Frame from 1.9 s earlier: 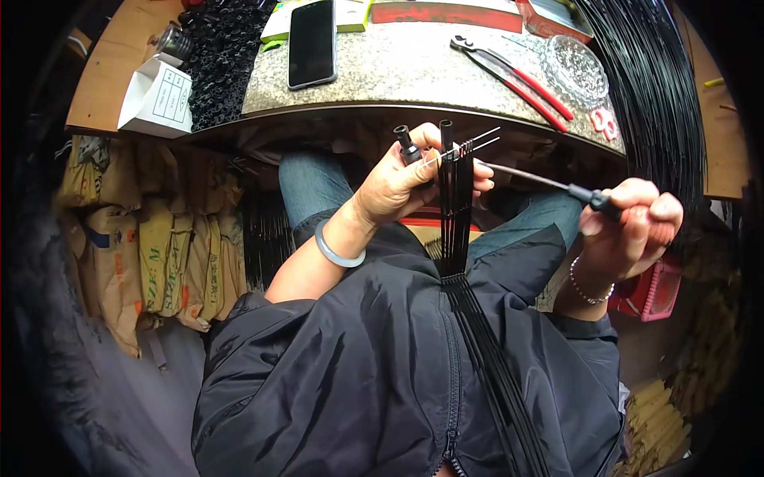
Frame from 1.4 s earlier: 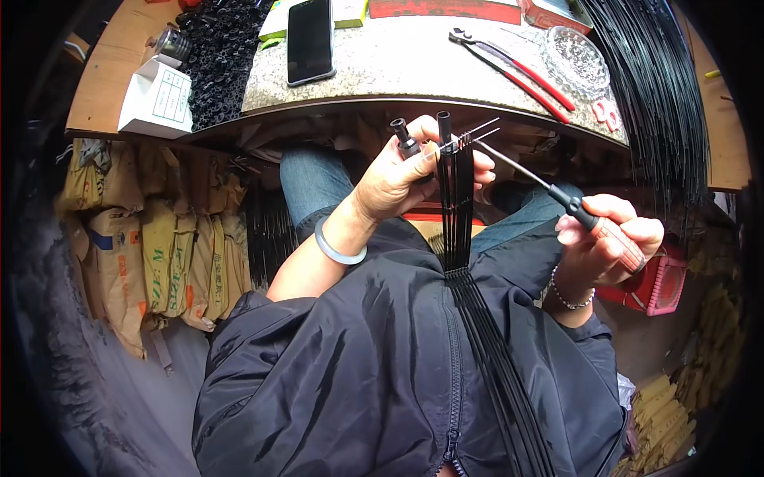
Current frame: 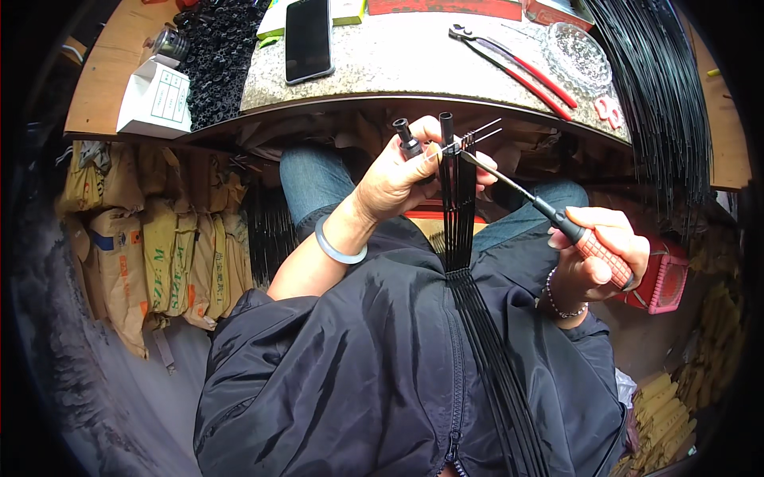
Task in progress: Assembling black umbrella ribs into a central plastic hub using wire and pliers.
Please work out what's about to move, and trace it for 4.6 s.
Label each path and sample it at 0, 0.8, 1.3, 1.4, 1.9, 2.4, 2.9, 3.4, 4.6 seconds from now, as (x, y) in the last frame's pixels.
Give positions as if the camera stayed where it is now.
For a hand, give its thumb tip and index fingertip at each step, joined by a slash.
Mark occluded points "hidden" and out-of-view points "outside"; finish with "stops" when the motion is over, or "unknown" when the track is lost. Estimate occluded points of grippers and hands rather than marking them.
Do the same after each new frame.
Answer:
black plastic tubular hub: (407, 136) (395, 141) (403, 139) (397, 138) (399, 136) (398, 137) (399, 137) (397, 140) (377, 82)
orange-handled screwdriver: (563, 224) outside stops
left hand: (438, 149)/(447, 144) (426, 149)/(438, 151) (444, 159)/(449, 145) (442, 164)/(445, 149) (433, 162)/(438, 154) (434, 160)/(438, 155) (436, 154)/(432, 152) (434, 161)/(432, 155) (374, 63)/(410, 56)
right hand: (598, 282)/(607, 222) (497, 180)/(501, 189) (471, 182)/(447, 180) (468, 183)/(443, 181) (468, 175)/(430, 174) (465, 177)/(440, 178) (465, 178)/(449, 180) (462, 181)/(442, 181) (464, 175)/(443, 216)

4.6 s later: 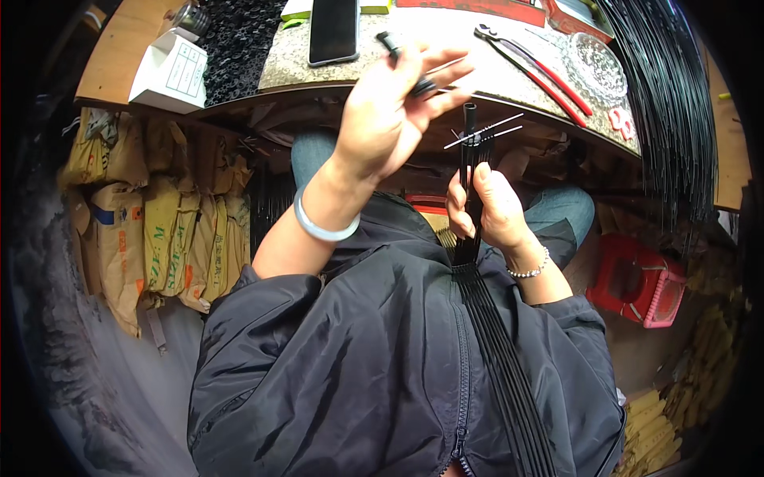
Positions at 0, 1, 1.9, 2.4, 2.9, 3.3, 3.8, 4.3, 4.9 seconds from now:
bundle of black umbrella ribs: (464, 265) hidden (468, 264) (469, 263) (466, 264) (470, 260) (484, 113) (495, 99) (450, 128)
black plastic tubular hub: (406, 66) (468, 89) (465, 87) (471, 94) (484, 102) (500, 107) (475, 33) (476, 43) (477, 55)
left hand: (405, 46)/(440, 44) (465, 77)/(481, 69) (470, 111)/(483, 107) (476, 119)/(487, 114) (481, 161)/(496, 121) (485, 170)/(504, 137) (434, 61)/(494, 76) (511, 131)/(498, 72) (469, 106)/(466, 76)

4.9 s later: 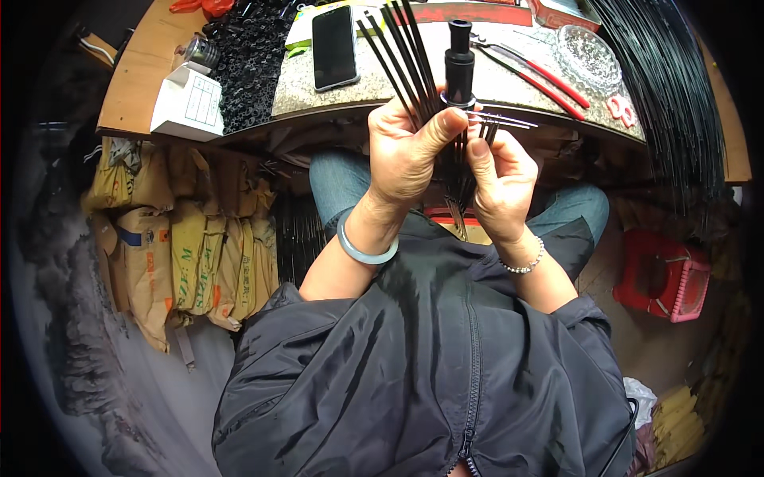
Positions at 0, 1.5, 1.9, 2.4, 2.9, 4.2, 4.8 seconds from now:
bundle of black umbrella ribs: (444, 137) (446, 150) (443, 148) (449, 151) (447, 152) (422, 130) (404, 109)
black plastic tubular hub: (460, 66) (451, 63) (441, 56) (442, 64) (433, 65) (394, 49) (418, 68)
left hand: (456, 115)/(452, 87) (445, 105)/(452, 84) (448, 106)/(445, 75) (451, 111)/(445, 83) (442, 107)/(443, 84) (399, 100)/(441, 58) (470, 109)/(475, 94)
right hand: (471, 145)/(464, 130) (459, 122)/(453, 119) (456, 122)/(457, 114) (457, 123)/(450, 117) (456, 122)/(452, 116) (408, 190)/(420, 174) (442, 131)/(461, 107)

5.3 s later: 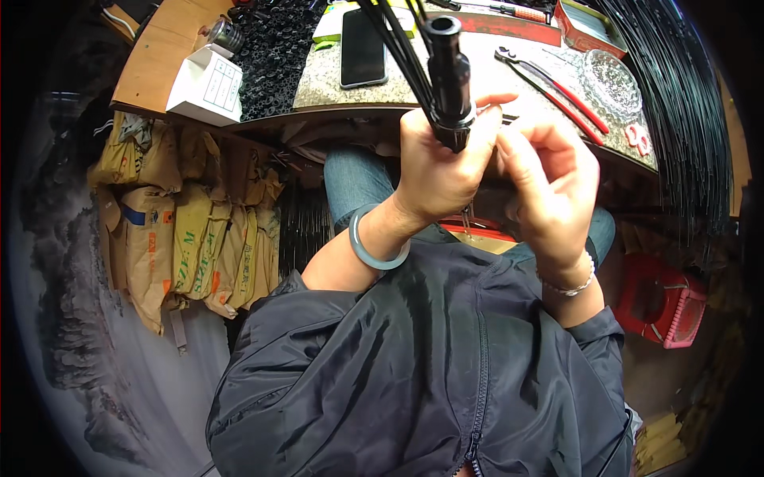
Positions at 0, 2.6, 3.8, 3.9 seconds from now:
bundle of black umbrella ribs: (436, 117) (426, 114) (469, 128) (465, 125)
black plastic tubular hub: (449, 78) (437, 69) (492, 76) (487, 69)
red-handled pliers: (553, 88) (530, 172) (564, 85) (565, 80)
left hand: (489, 114)/(503, 96) (478, 126)/(503, 109) (509, 136)/(530, 109) (506, 128)/(527, 108)
right hand: (498, 144)/(501, 142) (563, 213)/(562, 230) (499, 142)/(505, 127) (499, 138)/(504, 125)

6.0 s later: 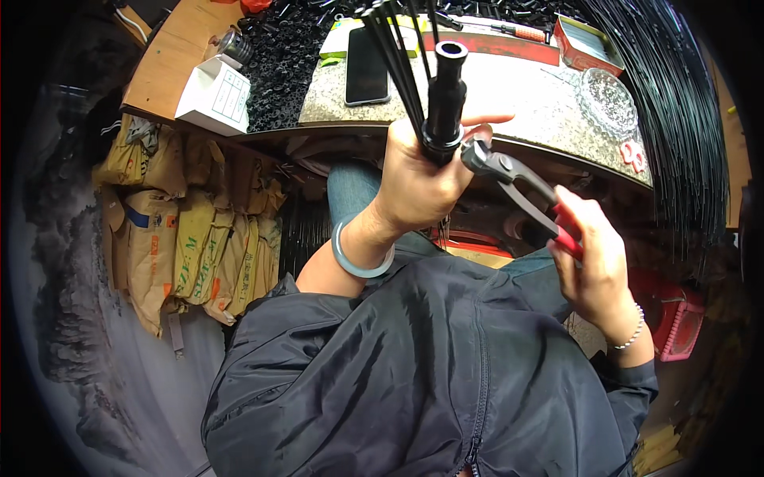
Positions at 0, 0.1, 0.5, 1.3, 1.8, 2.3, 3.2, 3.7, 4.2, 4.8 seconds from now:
bundle of black umbrella ribs: (427, 137) (436, 143) (439, 139) (416, 120) (437, 125) (455, 130) (468, 145) (463, 151) (464, 152) (426, 127)
black plastic tubular hub: (446, 95) (456, 98) (461, 100) (429, 89) (453, 90) (473, 96) (494, 110) (484, 114) (484, 107) (431, 76)
red-handled pliers: (528, 194) (526, 229) (524, 191) (588, 78) (580, 72) (598, 78) (507, 253) (492, 269) (594, 133) (532, 178)
left hand: (487, 144)/(503, 132) (494, 148)/(511, 134) (477, 153)/(505, 131) (482, 120)/(491, 99) (491, 125)/(508, 118) (508, 132)/(520, 117) (522, 155)/(529, 140) (520, 173)/(525, 154) (520, 150)/(521, 138) (480, 130)/(491, 93)
right hand: (543, 257)/(546, 207) (541, 304)/(522, 262) (541, 238)/(526, 186) (600, 98)/(613, 94) (598, 90)/(604, 87) (614, 94)/(620, 95) (521, 166)/(530, 150) (495, 170)/(514, 152) (500, 157)/(518, 123) (557, 233)/(544, 210)

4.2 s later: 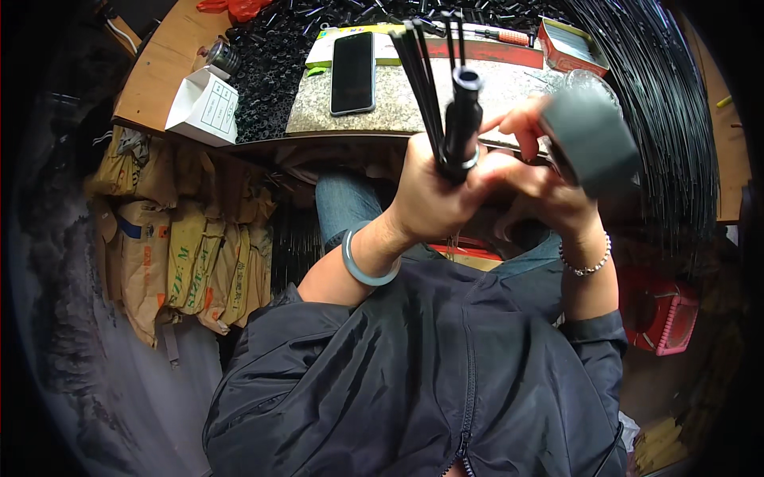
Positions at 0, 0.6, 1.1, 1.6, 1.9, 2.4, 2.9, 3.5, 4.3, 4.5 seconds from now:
bundle of black umbrella ribs: (444, 161) (407, 138) (418, 131) (409, 131) (365, 152) (481, 205) (512, 217) (508, 187) (492, 174) (490, 172)
black plastic tubular hub: (463, 117) (412, 87) (429, 86) (435, 87) (271, 72) (305, 169) hidden hidden hidden hidden
red-handled pliers: (573, 137) (513, 183) (515, 188) (516, 169) (522, 119) (530, 127) stops
left hand: (498, 158)/(500, 145) (460, 138)/(471, 102) (467, 132)/(485, 112) (452, 121)/(478, 102) (359, 83)/(379, 41) (337, 146)/(379, 160) (290, 103)/(285, 94) (292, 54)/(296, 39) (503, 47)/(530, 30) (511, 75)/(529, 45)
right hand: (479, 165)/(496, 131) (539, 237)/(526, 214) (538, 222)/(541, 234) (540, 205)/(556, 212) (540, 148)/(545, 121) (547, 302)/(544, 190) (486, 222)/(493, 217) (510, 202)/(495, 201) (487, 185)/(465, 186) (484, 182)/(466, 183)

